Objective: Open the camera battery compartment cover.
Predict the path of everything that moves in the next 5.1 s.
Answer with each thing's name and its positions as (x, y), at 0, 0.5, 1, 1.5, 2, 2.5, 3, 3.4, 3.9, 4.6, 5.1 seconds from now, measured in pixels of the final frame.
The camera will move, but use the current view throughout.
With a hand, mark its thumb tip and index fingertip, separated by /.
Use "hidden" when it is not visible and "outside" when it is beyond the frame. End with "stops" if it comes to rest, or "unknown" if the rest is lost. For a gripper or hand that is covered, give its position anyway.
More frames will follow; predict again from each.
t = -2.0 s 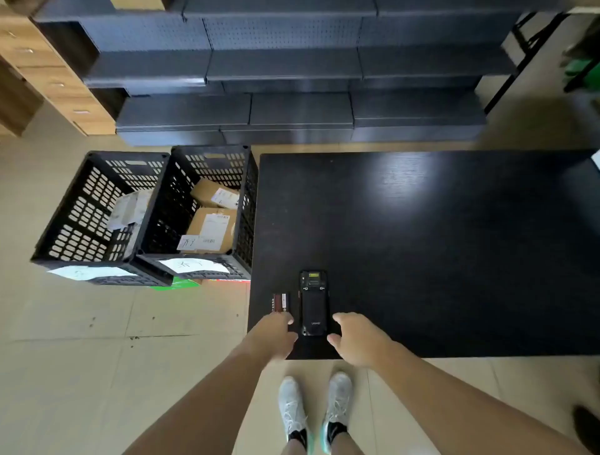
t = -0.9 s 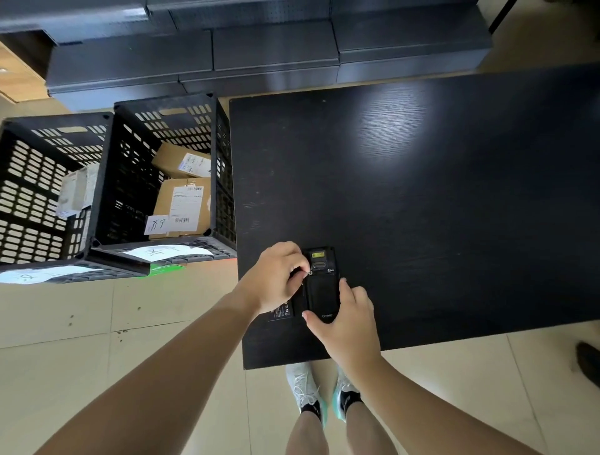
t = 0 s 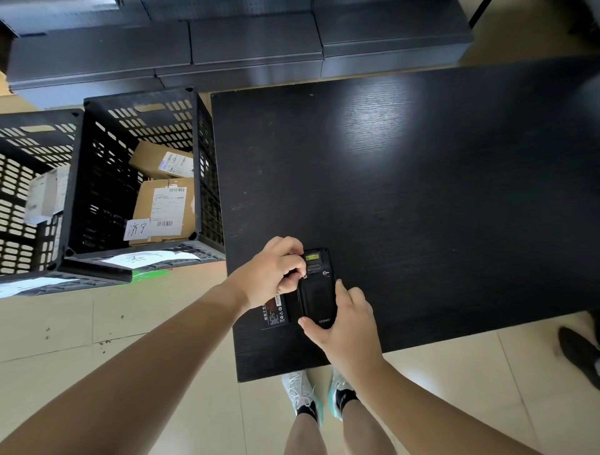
left hand: (283, 273)/(297, 277) (281, 273)/(297, 276) (290, 267)/(293, 271) (291, 269)/(295, 273) (328, 299)/(294, 260) (338, 299)/(288, 269) (338, 300)/(286, 270) (338, 299)/(285, 270) (338, 300)/(285, 271) (340, 311)/(291, 279) (324, 320)/(306, 283)
right hand: (301, 316)/(339, 277) (301, 315)/(340, 276) (300, 315)/(340, 274) (301, 315)/(341, 275) (347, 285)/(345, 273) (331, 273)/(328, 273) (333, 272)/(335, 271) (330, 267)/(325, 266) (330, 267)/(316, 268) (345, 288)/(326, 273) (334, 293)/(316, 278)

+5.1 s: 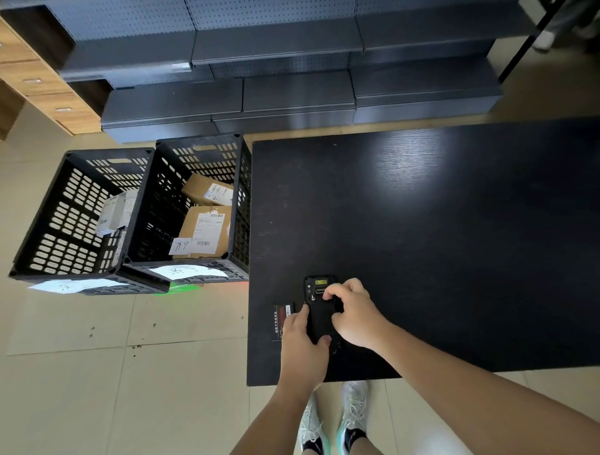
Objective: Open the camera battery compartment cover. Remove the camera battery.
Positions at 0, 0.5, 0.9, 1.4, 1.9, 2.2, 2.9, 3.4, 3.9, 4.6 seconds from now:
black battery compartment cover: (321, 319) (323, 318) (325, 312) (384, 310) (384, 314) stops
left hand: (327, 338)/(314, 304) (321, 327)/(312, 307) (318, 319)/(315, 298) (369, 316)/(367, 299) (373, 321)/(361, 301) (346, 329)/(343, 309) (314, 333)/(309, 335) (316, 341)/(306, 341) (315, 341)/(307, 329) (313, 346)/(311, 330)
right hand: (338, 315)/(322, 299) (340, 315)/(332, 292) (334, 314)/(339, 300) (389, 314)/(397, 302) (392, 319)/(398, 302) (371, 329)/(371, 313) (336, 337)/(337, 320) (338, 339)/(343, 326) (337, 337)/(338, 326) (341, 348)/(334, 325)

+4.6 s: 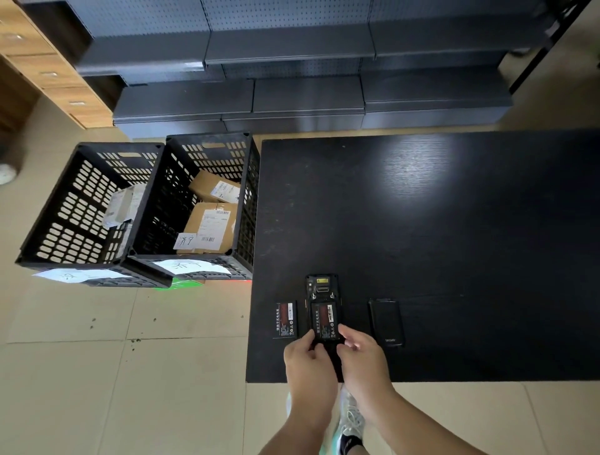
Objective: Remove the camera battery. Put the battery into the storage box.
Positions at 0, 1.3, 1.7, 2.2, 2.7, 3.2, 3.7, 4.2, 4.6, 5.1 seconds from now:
black battery with red and white label: (324, 321) (345, 308) (516, 319) outside outside outside outside outside hidden hidden
left hand: (314, 345)/(313, 330) (337, 332)/(336, 320) (492, 341)/(489, 323) outside outside outside outside outside outside outside
right hand: (342, 349)/(336, 325) (362, 330)/(365, 320) (532, 352)/(543, 342) outside outside outside outside outside outside outside

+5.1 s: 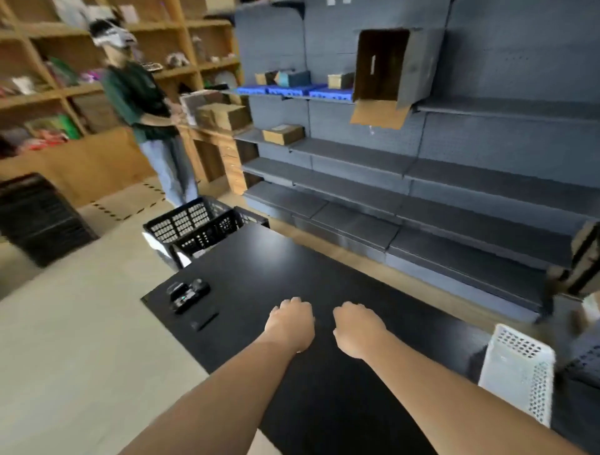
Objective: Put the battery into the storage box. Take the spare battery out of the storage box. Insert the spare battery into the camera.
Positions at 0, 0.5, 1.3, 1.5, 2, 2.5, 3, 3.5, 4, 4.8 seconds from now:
black battery with red and white label: (175, 289) (175, 289) (175, 289) (175, 289) (175, 289) (172, 291) (172, 292) (174, 293) (180, 300) (181, 298)
left hand: (310, 316)/(302, 313) (52, 420)/(58, 409) (79, 310)/(84, 307) (110, 295)/(118, 290) (154, 286)/(158, 289) (160, 282)/(160, 288) (161, 284)/(169, 287) (167, 287)/(169, 288) (173, 294)/(175, 294) (176, 291)/(177, 292)
right hand: (340, 330)/(340, 322) (104, 405)/(110, 394) (116, 297)/(123, 293) (136, 284)/(145, 283) (156, 287)/(167, 289) (165, 285)/(172, 289) (166, 288)/(173, 291) (169, 290)/(176, 289) (172, 299)/(181, 297) (175, 299)/(184, 296)

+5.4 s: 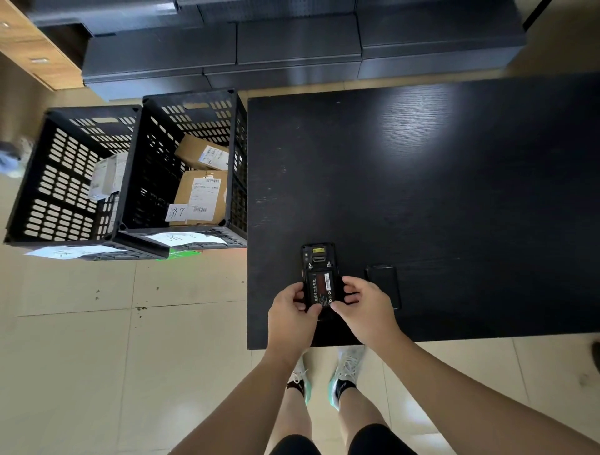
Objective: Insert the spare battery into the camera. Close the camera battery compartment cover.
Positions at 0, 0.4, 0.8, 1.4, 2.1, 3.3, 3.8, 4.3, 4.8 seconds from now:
black battery compartment cover: (384, 285) (384, 285) (384, 285) (381, 286) (382, 286) (321, 291) stops
left hand: (319, 303)/(308, 284) (318, 306)/(307, 283) (319, 306)/(307, 282) (369, 294)/(365, 277) (377, 294)/(366, 277) (312, 297)/(305, 281) (311, 295)/(306, 277) (308, 274)/(298, 264) (309, 272)/(302, 264)
right hand: (333, 303)/(342, 279) (331, 306)/(338, 282) (331, 304)/(337, 285) (401, 298)/(406, 281) (395, 296)/(403, 284) (331, 299)/(337, 288) (333, 297)/(338, 289) (330, 275)/(340, 267) (327, 270)/(337, 265)

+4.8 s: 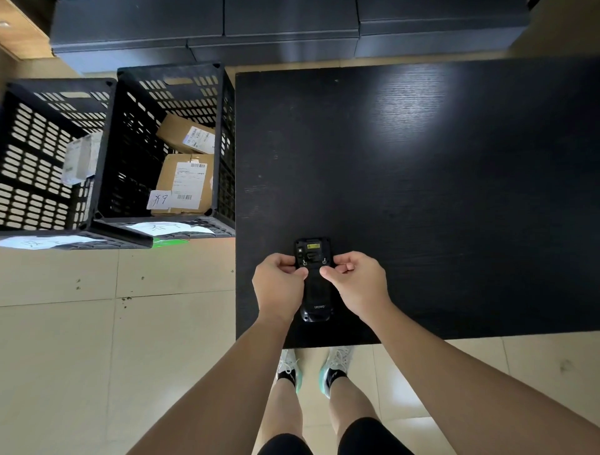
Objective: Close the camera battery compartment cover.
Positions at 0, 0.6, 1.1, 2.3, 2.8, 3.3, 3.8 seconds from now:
left hand: (303, 269)/(295, 260) (297, 264)/(303, 260) (301, 263)/(297, 265) (292, 261)/(297, 268) (306, 270)/(294, 259) (316, 275)/(296, 250) (314, 275)/(295, 249)
right hand: (323, 267)/(334, 261) (310, 271)/(334, 263) (311, 273)/(335, 264) (311, 271)/(335, 263) (315, 270)/(335, 260) (329, 258)/(327, 259) (328, 258)/(329, 257)

